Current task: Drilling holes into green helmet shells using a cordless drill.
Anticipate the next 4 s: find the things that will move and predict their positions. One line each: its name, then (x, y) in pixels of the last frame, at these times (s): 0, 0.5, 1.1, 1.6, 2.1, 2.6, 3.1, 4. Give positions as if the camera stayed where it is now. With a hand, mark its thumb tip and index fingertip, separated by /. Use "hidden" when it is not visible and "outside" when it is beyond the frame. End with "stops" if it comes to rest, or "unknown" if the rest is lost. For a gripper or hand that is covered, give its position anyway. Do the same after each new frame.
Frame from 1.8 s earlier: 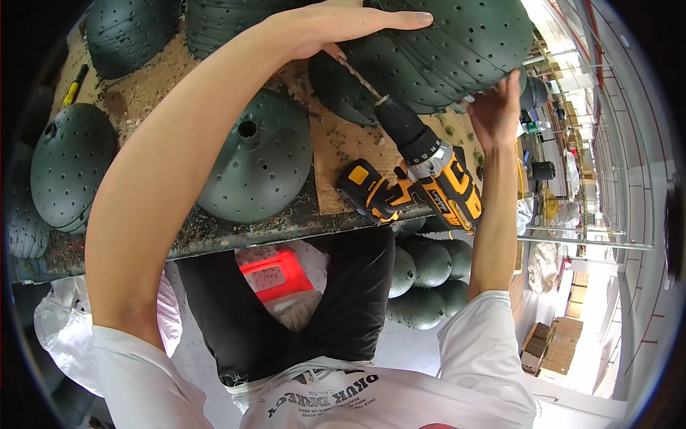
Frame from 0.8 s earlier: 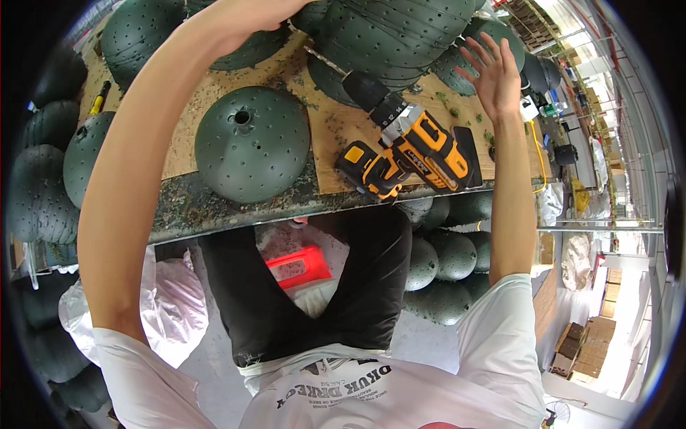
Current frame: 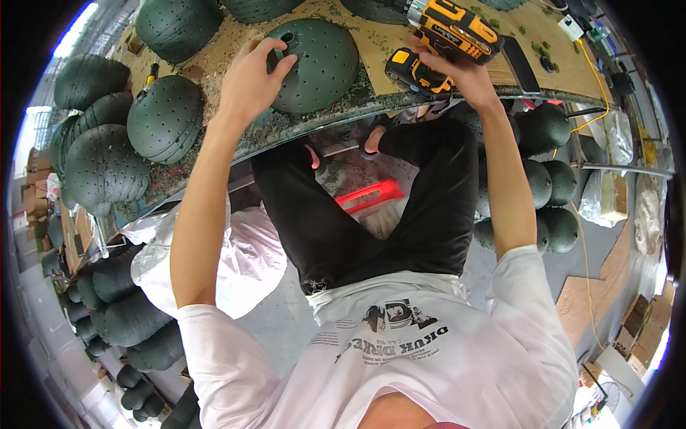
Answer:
yellow and black cordless drill: (448, 34) (452, 40) (449, 35) (452, 36) (451, 33) (460, 58) (423, 94) (392, 77)
green perforated helmet shell: (309, 65) (309, 64) (298, 73) (299, 75) (305, 73) (296, 79) (307, 75) (307, 77)
left hand: (292, 57)/(282, 46) (288, 40)/(283, 33) (270, 40)/(276, 35) (266, 49)/(277, 40) (284, 50)/(281, 41) (267, 12)/(279, 17) (281, 18)/(299, 32) (275, 18)/(298, 32)
right hand: (427, 58)/(423, 36) (415, 41)/(409, 39) (418, 42)/(410, 41) (418, 42)/(421, 50) (422, 41)/(409, 24) (440, 75)/(437, 76) (429, 129)/(421, 106) (423, 112)/(407, 84)

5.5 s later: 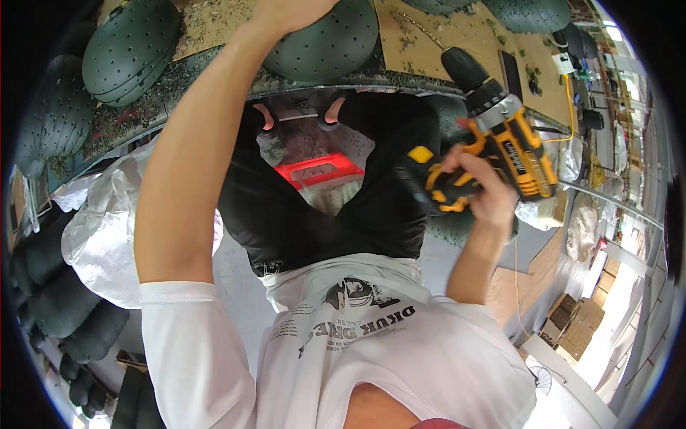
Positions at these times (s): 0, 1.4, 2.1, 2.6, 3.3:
yellow and black cordless drill: (502, 145) (399, 169) (384, 144) (420, 197) (419, 196)
left hand: outside outside outside outside (332, 74)/(343, 65)
right hand: (464, 155)/(461, 126) (372, 174)/(374, 166) (363, 152)/(368, 139) (397, 202)/(399, 195) (392, 204)/(394, 193)

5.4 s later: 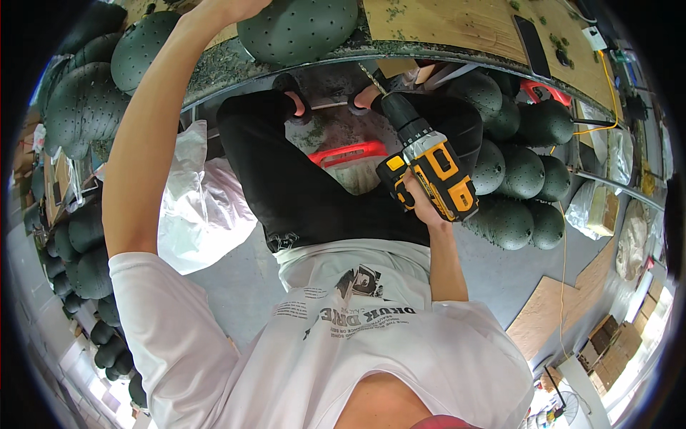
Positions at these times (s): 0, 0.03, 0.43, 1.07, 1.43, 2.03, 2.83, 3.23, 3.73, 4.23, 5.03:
yellow and black cordless drill: (434, 172) (434, 171) (418, 146) (415, 138) (415, 139) (418, 142) (423, 150) (455, 143) (467, 77) (480, 54) (413, 8)
green perforated helmet shell: (298, 21) (298, 21) (303, 26) (304, 27) (306, 26) (306, 27) (313, 29) (312, 26) (307, 23) (302, 24) (291, 18)
right hand: (399, 179)/(404, 168) (399, 178)/(404, 167) (388, 157)/(390, 146) (385, 151)/(386, 140) (385, 151)/(388, 141) (390, 153)/(389, 143) (392, 159)/(395, 149) (423, 150)/(428, 140) (442, 105)/(438, 81) (452, 99)/(445, 67) (426, 63)/(407, 12)

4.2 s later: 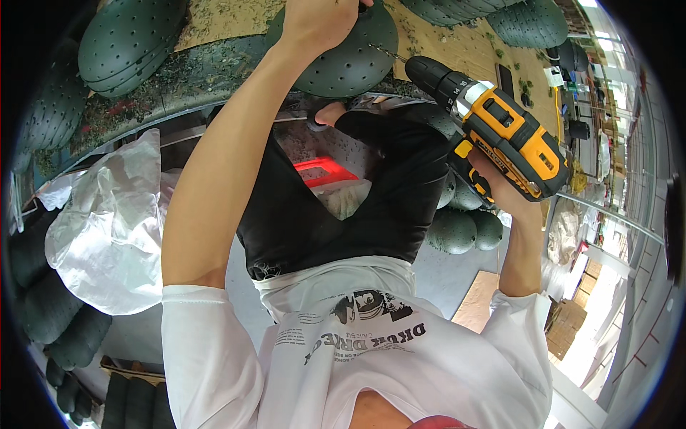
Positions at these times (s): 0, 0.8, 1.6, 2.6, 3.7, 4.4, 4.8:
yellow and black cordless drill: (504, 131) (464, 75) (560, 124) (536, 95) (463, 32) (499, 85) (483, 78)
green perforated helmet shell: (337, 45) (336, 37) (335, 41) (334, 42) (343, 46) (356, 50) (360, 45)
left hand: outside/(357, 0) outside/(362, 1) outside/(362, 1) outside/(361, 3) outside/(356, 4) outside (347, 33)/(356, 16)
right hand: (471, 158)/(475, 134) (460, 126)/(459, 78) (520, 146)/(521, 116) (507, 127)/(506, 99) (471, 60)/(449, 21) (464, 65)/(466, 58) (461, 52)/(457, 52)

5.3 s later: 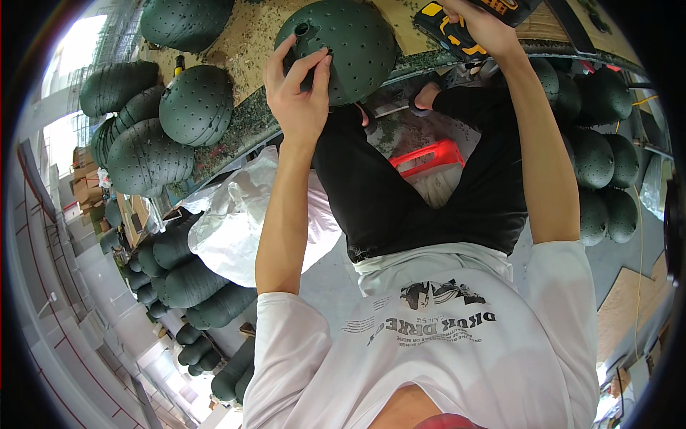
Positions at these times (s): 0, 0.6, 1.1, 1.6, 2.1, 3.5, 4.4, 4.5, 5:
yellow and black cordless drill: (482, 13) (480, 16) (476, 15) (483, 15) (488, 14) outside (586, 47) (573, 56) (546, 51)
left hand: (328, 60)/(324, 50) (337, 58)/(327, 47) (337, 57)/(329, 50) (341, 57)/(335, 51) (339, 57)/(331, 52) (339, 57)/(327, 47) (342, 58)/(314, 47) (345, 57)/(317, 46) unknown
right hand: outside/(450, 9) outside/(452, 6) outside/(449, 8) outside/(451, 5) outside/(454, 8) (460, 2)/outside (549, 80)/(530, 38) (547, 88)/(518, 45) (525, 108)/(502, 77)

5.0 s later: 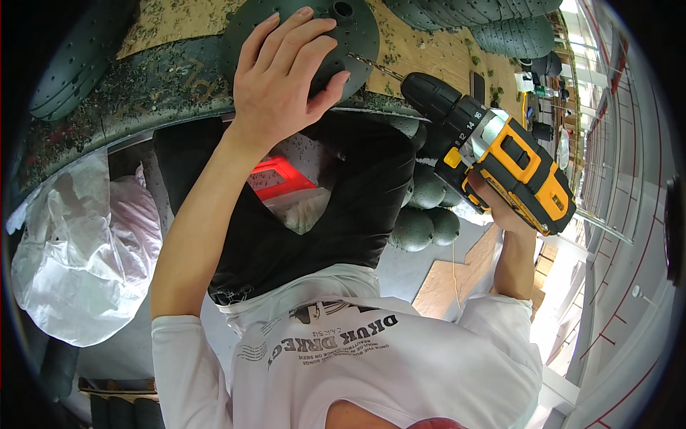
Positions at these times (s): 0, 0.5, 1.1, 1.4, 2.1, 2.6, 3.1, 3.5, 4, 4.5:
yellow and black cordless drill: (509, 163) (516, 164) (565, 182) (503, 101) (447, 94) (462, 92) (456, 87) (457, 86) (463, 90) (465, 90)
green perforated helmet shell: (303, 46) (303, 46) (304, 44) (310, 48) (310, 48) (313, 14) (313, 4) outside outside outside
right hand: (466, 181)/(469, 162) (483, 176)/(475, 158) (521, 177)/(529, 147) (462, 93)/(461, 97) (421, 78)/(427, 69) (434, 69)/(430, 73) (435, 69)/(431, 65) (433, 69)/(429, 70) (440, 70)/(434, 68) (440, 75)/(433, 69)

